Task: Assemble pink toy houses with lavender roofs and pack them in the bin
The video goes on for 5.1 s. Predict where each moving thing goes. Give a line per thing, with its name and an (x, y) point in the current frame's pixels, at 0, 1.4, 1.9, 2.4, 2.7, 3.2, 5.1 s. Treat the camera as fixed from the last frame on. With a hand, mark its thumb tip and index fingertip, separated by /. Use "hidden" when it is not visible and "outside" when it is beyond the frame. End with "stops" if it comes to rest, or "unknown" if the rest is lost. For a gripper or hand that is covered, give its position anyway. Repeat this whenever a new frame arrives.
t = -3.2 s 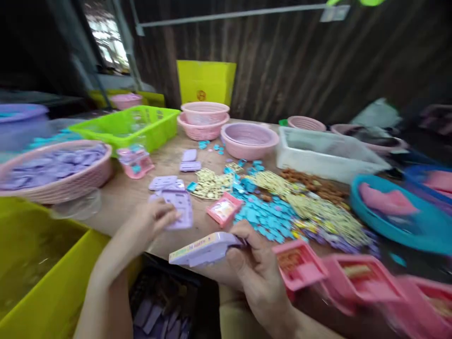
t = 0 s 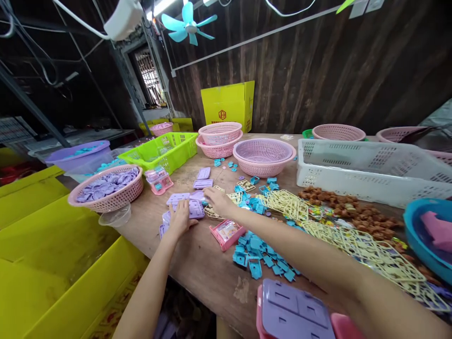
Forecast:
lavender toy roof: (196, 206) outside outside outside outside outside outside
left hand: (193, 219)/(193, 205) outside outside outside outside outside unknown
right hand: (204, 199)/(203, 198) outside/(347, 315) outside/(344, 318) outside/(351, 319) outside/(348, 314) outside (443, 278)/(424, 275)

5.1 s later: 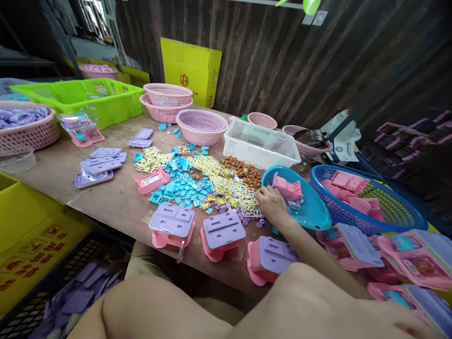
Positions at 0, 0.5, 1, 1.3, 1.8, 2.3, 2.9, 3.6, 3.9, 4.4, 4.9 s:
pink toy house body: (263, 266) (263, 266) (263, 266) (263, 266) (280, 279) (276, 270) (273, 271) (274, 269) (273, 276) (287, 286) (284, 279)
lavender toy roof: (279, 254) (279, 254) (279, 254) (279, 254) (282, 247) (278, 241) (278, 242) (277, 241) (279, 248) (293, 257) (300, 268)
small brown toy figure: hidden hidden hidden hidden (306, 236) hidden hidden (280, 266) hidden hidden hidden
small brown toy figure: hidden hidden hidden hidden hidden hidden hidden hidden (299, 288) (310, 298) (260, 276)
right hand: (259, 197)/(256, 198) (241, 177)/(245, 174) unknown

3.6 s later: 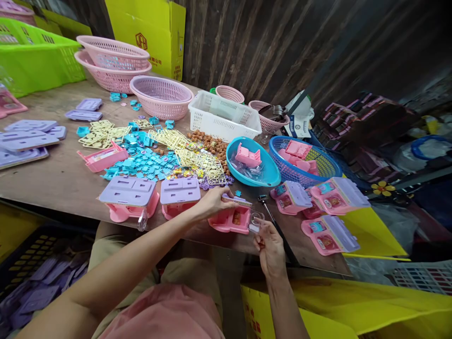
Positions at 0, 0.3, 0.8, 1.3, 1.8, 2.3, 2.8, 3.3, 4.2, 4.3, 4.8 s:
pink toy house body: (179, 208) (179, 208) (179, 208) (183, 208) (190, 209) (190, 208) (190, 204) (193, 209) (194, 221) (194, 221) (185, 217)
pink toy house body: (232, 219) (230, 224) (243, 231) (241, 225) stops
lavender toy roof: (180, 189) (180, 189) (180, 189) (184, 190) (193, 185) (193, 184) (192, 182) (196, 185) (194, 201) stops
lavender toy roof: (237, 199) (238, 204) (250, 210) (251, 215) stops
small brown toy figure: hidden (252, 230) (259, 236) (214, 222) (201, 204) (200, 202) (199, 199) hidden hidden hidden hidden
left hand: (238, 205)/(234, 201) (242, 213)/(235, 203) (249, 226)/(244, 208) (189, 205)/(197, 183) (191, 196)/(200, 182) (193, 196)/(202, 180) (192, 194)/(202, 179) (197, 201)/(203, 180) (203, 219)/(201, 186) (202, 219)/(202, 184) (112, 208)/(130, 182)
right hand: (262, 223)/(255, 222) (235, 223)/(243, 217) (246, 230)/(253, 221) (207, 225)/(205, 215) (202, 205)/(199, 198) (197, 203)/(196, 200) (208, 204)/(211, 198) (193, 205)/(205, 196) (203, 190)/(198, 194) (205, 189)/(204, 187) (203, 149)/(207, 147)

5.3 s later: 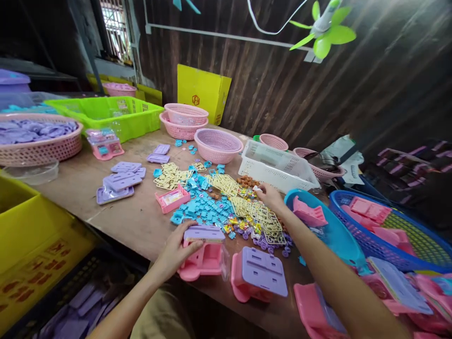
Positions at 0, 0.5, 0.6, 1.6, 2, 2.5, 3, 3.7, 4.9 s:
pink toy house body: (251, 287) (251, 287) (251, 287) (251, 287) (251, 287) (249, 287) (253, 288) (248, 287) (242, 282)
pink toy house body: (314, 311) (314, 311) (314, 311) (314, 311) (314, 311) (314, 311) (308, 306) (297, 308) (318, 317)
lavender toy roof: (204, 234) (204, 229) (202, 230) (195, 230) (195, 231) (200, 241) (214, 248) (204, 241) (204, 241)
lavender toy roof: (264, 270) (264, 270) (264, 270) (264, 270) (264, 270) (261, 268) (259, 266) (254, 265) (255, 265)
lavender toy roof: (331, 311) (331, 311) (331, 311) (331, 311) (331, 311) (331, 311) (320, 291) (292, 287) (311, 283)
small white toy figure: (257, 189) (211, 253) (209, 253) (206, 248) (206, 252) hidden hidden hidden hidden
small turquoise plastic piece: (302, 261) (302, 261) (302, 261) (302, 261) (302, 261) (302, 261) (302, 261) (301, 260) (379, 311)
left hand: (201, 239)/(199, 224) (202, 234)/(198, 222) (201, 234)/(197, 223) (197, 238)/(190, 226) (200, 246)/(189, 228) (196, 258)/(197, 232) (227, 273)/(231, 235) (250, 286)/(253, 244) (312, 298)/(303, 271)
right hand: (252, 194)/(252, 191) (221, 256)/(207, 257) (215, 253)/(204, 256) (204, 252)/(207, 235) (197, 259)/(207, 239) (266, 274)/(258, 247) (312, 289)/(309, 267) (309, 262)/(297, 254) (376, 310)/(362, 296)

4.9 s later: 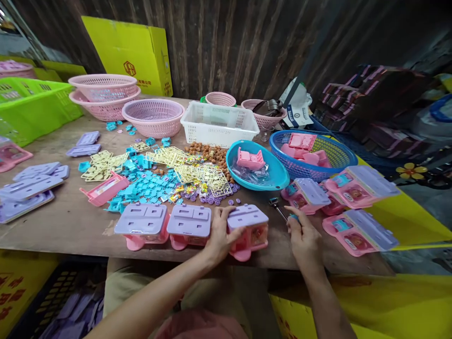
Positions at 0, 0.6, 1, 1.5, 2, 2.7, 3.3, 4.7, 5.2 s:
pink toy house body: (188, 241) (188, 241) (188, 241) (188, 241) (188, 241) (188, 241) (192, 240) (191, 227) (201, 225)
pink toy house body: (249, 239) (252, 230) (255, 231) (252, 244) (239, 237) stops
lavender toy roof: (189, 220) (189, 220) (189, 220) (189, 220) (189, 220) (189, 220) (189, 221) (185, 207) (196, 208)
lavender toy roof: (246, 217) (247, 211) (250, 214) (254, 220) (236, 230) stops
small turquoise plastic piece: (293, 217) (248, 232) hidden hidden hidden hidden hidden (250, 249) (250, 249)
small turquoise plastic piece: hidden hidden hidden hidden hidden hidden (155, 173) (182, 227) hidden
left hand: (242, 227)/(237, 210) (241, 216)/(239, 205) (245, 219)/(241, 208) (259, 236)/(250, 214) (190, 255)/(190, 234) (178, 234)/(169, 210) (179, 233)/(177, 206) (176, 212)/(177, 203) (191, 217)/(186, 204)
right hand: (286, 217)/(281, 211) (250, 233)/(243, 239) (250, 237)/(241, 243) (255, 243)/(250, 246) (182, 185)/(182, 187) (168, 190)/(169, 185) (162, 171)/(162, 174) (187, 227)/(186, 238) (197, 228)/(198, 239)

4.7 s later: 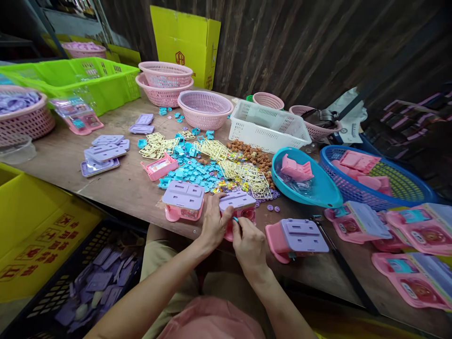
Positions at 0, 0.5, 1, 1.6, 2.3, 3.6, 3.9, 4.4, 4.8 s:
pink toy house body: (182, 213) (182, 213) (182, 213) (189, 214) (197, 209) (186, 212) stops
pink toy house body: (237, 220) (245, 222) (238, 227) (238, 227) (238, 227) (238, 227) (238, 227) (238, 227) (235, 233)
lavender toy roof: (237, 201) (245, 205) (251, 214) (251, 214) (251, 214) (251, 214) (251, 214) (251, 214) (247, 219)
small turquoise plastic piece: (235, 219) hidden hidden (243, 237) (243, 237) hidden hidden hidden hidden
small turquoise plastic piece: hidden hidden hidden (216, 161) (193, 207) hidden hidden hidden hidden
left hand: (230, 204)/(227, 196) (240, 211)/(234, 198) (197, 222)/(193, 205) (185, 203)/(181, 184) (181, 195)/(181, 188) (177, 203)/(181, 186) (189, 199)/(189, 180) (240, 239)/(243, 205) (236, 241)/(244, 214)
right hand: (236, 220)/(231, 229) (244, 223)/(242, 234) (211, 181)/(211, 177) (216, 164)/(214, 164) (193, 209)/(193, 215) (250, 165)/(248, 167) (236, 165)/(236, 163) (265, 190)/(262, 195) (239, 185)/(234, 187)

